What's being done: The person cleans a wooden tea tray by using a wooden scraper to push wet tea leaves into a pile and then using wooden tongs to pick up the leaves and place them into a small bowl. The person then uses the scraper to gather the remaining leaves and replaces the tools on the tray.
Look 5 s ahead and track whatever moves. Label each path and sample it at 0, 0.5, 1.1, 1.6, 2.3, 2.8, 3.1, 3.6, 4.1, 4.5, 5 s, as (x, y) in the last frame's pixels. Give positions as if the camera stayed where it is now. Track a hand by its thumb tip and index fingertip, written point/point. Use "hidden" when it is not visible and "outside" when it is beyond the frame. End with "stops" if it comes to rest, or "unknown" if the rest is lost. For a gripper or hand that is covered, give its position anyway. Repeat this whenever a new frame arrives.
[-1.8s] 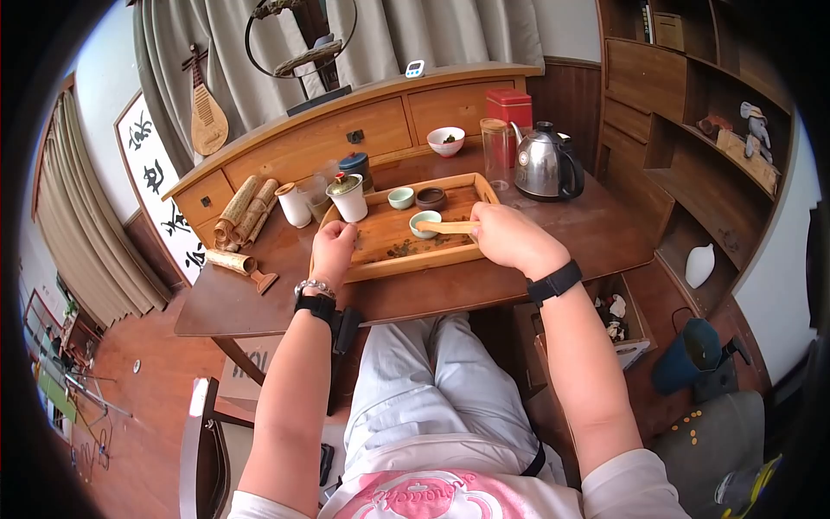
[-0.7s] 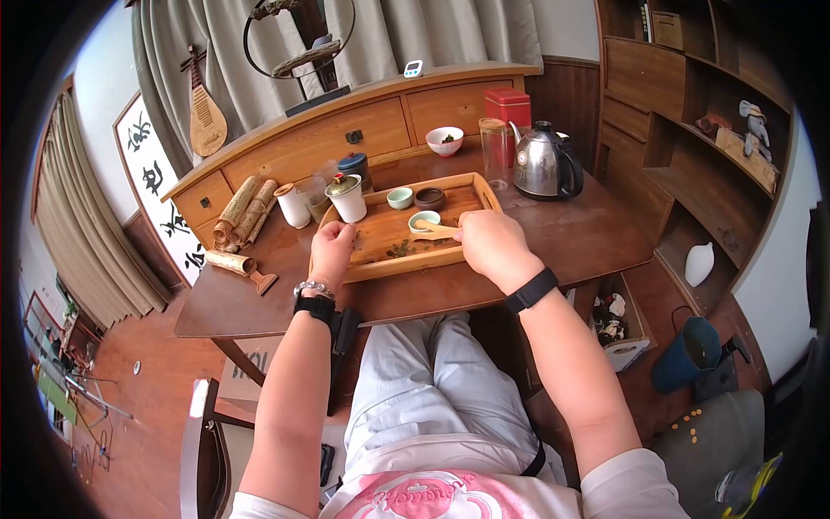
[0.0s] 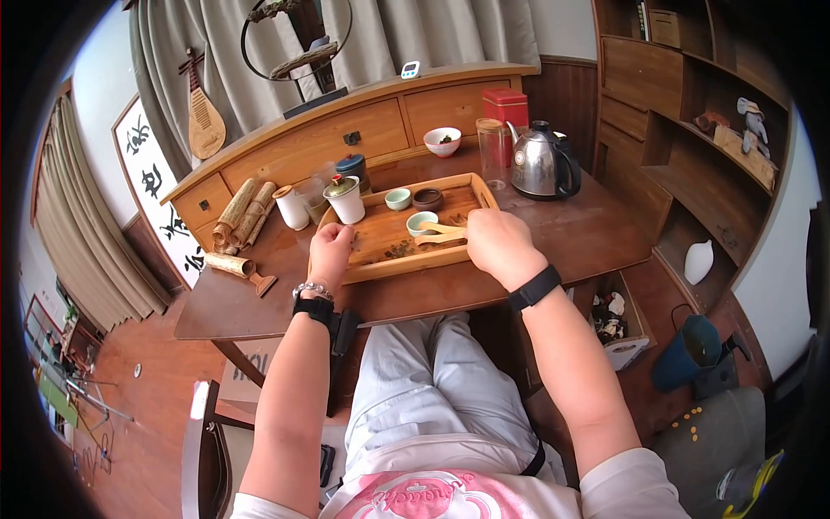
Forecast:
bamboo tea tongs: (450, 234) (446, 217) (456, 229) (450, 228) (454, 224) (453, 210) (455, 225) (455, 224) (457, 226) (455, 225) (452, 231)
right hand: (470, 235)/(479, 240) (478, 226)/(478, 230) (482, 228)/(480, 233) (483, 234)/(481, 237) (484, 233)/(482, 235) (483, 223)/(481, 224) (484, 238)/(483, 241) (483, 237)/(482, 240) (486, 234)/(486, 238) (485, 235)/(482, 238) (480, 229)/(482, 234)

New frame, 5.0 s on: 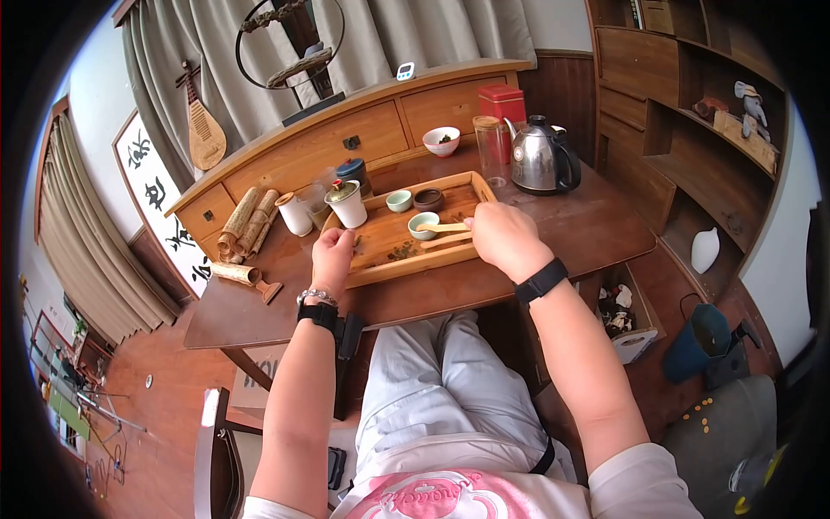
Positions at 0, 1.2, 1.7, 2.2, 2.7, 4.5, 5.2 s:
bamboo tea tongs: (453, 231) (466, 203) (464, 200) (473, 213) (479, 217) (481, 214) (479, 223)
right hand: (481, 228)/(483, 232) (475, 180)/(481, 181) (478, 175)/(486, 178) (472, 183)/(482, 179) (477, 179)/(488, 183) (476, 195)/(487, 205) (473, 175)/(490, 204)

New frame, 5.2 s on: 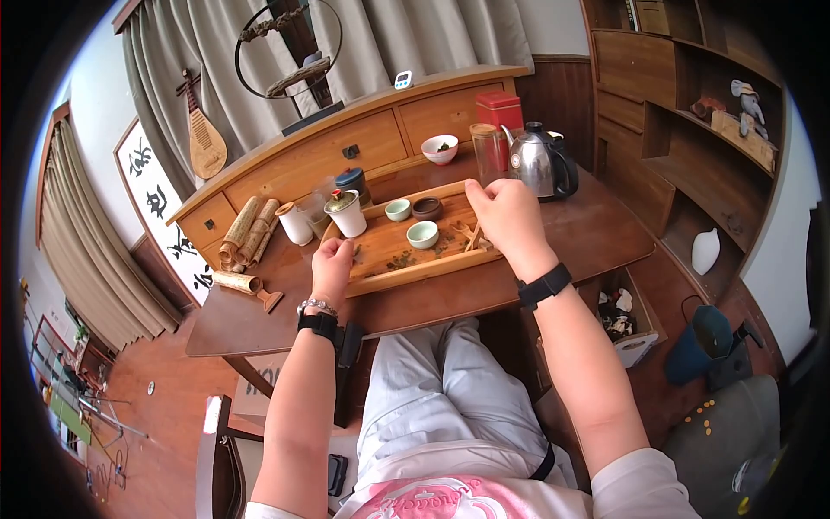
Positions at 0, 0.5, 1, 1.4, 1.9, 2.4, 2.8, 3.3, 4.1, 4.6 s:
bamboo tea tongs: (476, 232) (464, 203) (471, 129) (462, 152) (456, 174) (449, 161) (465, 183) (467, 183) (460, 230) (455, 234)
right hand: (469, 184)/(486, 213) (490, 175)/(483, 187) (500, 165)/(497, 158) (495, 173)/(493, 179) (488, 182)/(485, 183) (481, 190)/(484, 194) (488, 194)/(493, 197) (487, 198)/(494, 199) (493, 239)/(490, 240) (489, 245)/(487, 246)

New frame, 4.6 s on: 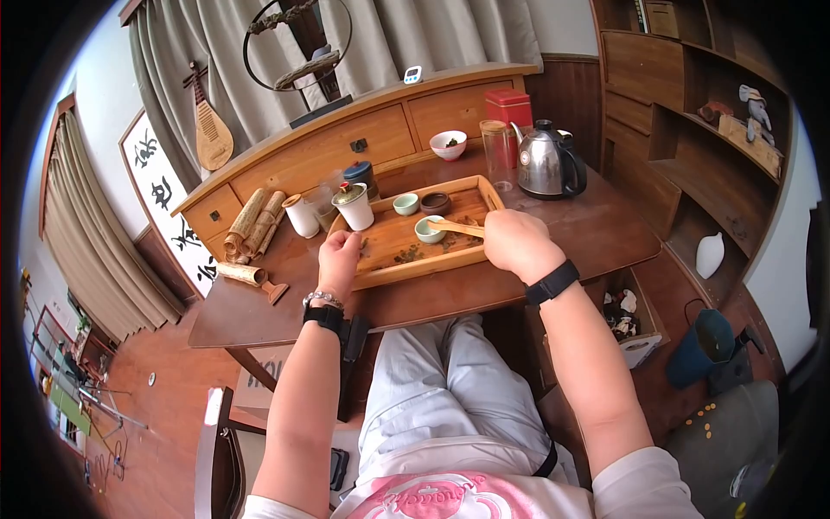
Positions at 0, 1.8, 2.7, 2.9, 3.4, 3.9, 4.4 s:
right hand: (498, 240)/(496, 241) (490, 243)/(488, 241) (474, 247)/(491, 247) (469, 254)/(491, 252) (466, 262)/(487, 248) (483, 263)/(486, 257) (487, 255)/(485, 251)

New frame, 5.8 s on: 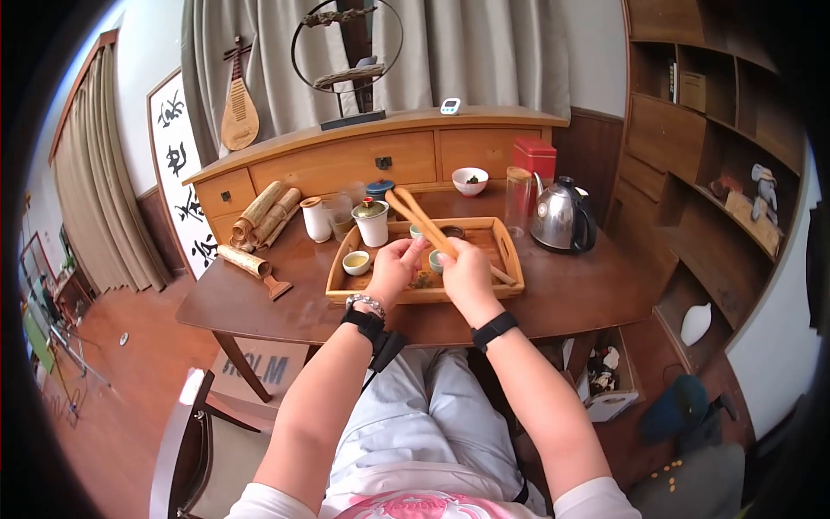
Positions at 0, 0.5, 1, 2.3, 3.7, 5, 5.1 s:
bamboo tea tongs: (424, 223) (410, 238) (420, 233) stops
left hand: (420, 237)/(427, 251) (423, 249)/(422, 259) (423, 252)/(426, 260) (422, 250)/(426, 255) (422, 253)/(422, 261) stops
right hand: (440, 255)/(446, 242) (422, 263)/(424, 267) (430, 258)/(432, 257) (429, 264)/(429, 265) (427, 265)/(428, 263) (423, 272)/(431, 275) (424, 272)/(431, 274)

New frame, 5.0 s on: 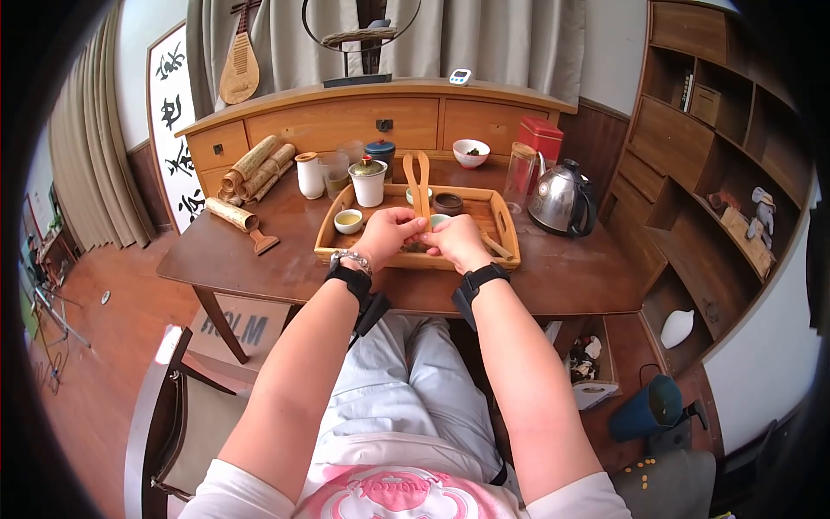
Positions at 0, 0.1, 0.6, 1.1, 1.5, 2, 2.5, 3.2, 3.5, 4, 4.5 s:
bamboo tea tongs: (420, 196) (420, 196) (427, 194) (431, 191) (432, 192) (427, 193) (428, 192) (427, 191) (425, 190) (434, 191) (447, 189)

